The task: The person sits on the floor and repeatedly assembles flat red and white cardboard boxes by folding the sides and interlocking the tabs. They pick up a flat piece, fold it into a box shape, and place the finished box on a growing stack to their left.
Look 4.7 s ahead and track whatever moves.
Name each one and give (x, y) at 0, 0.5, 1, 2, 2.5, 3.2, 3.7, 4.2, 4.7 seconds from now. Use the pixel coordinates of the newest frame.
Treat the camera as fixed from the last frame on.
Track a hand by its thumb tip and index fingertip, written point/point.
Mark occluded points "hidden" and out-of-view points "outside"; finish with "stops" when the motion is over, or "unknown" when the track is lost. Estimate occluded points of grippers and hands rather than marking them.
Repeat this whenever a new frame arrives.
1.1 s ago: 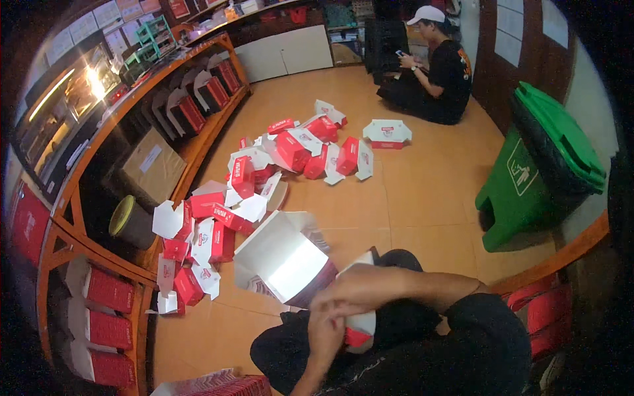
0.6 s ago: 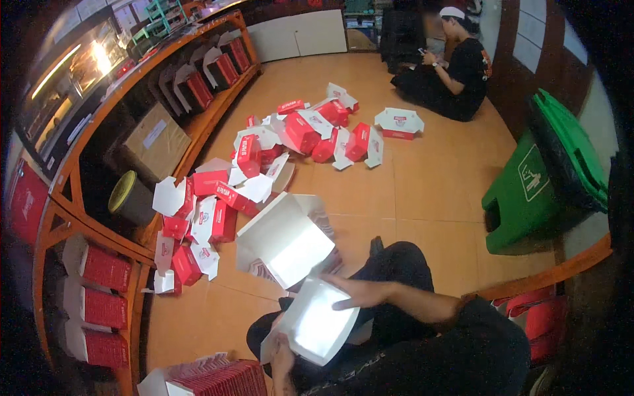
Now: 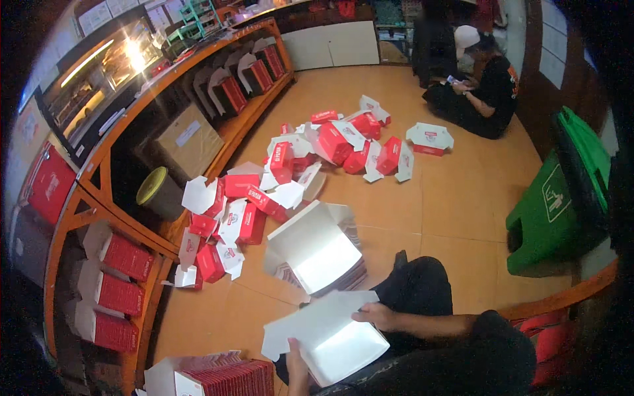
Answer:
red and white cardboard box: (329, 339) (319, 328) (348, 216) (318, 244) (311, 244) (314, 244) (319, 245) stops
left hand: (289, 338)/(297, 333) (283, 336)/(283, 329) (303, 296)/(303, 285) (312, 291)/(309, 284) (310, 281)/(310, 277) (296, 264)/(292, 259) (304, 264)/(293, 258) (247, 299)/(256, 295) (264, 222)/(266, 209)
right hand: (349, 311)/(351, 323) (354, 315)/(346, 300) (357, 223)/(351, 214) (348, 222)/(351, 206) (300, 256)/(314, 251) (328, 217)/(334, 210) (345, 236)/(350, 225) (363, 235)/(357, 236) (367, 235)/(366, 238)

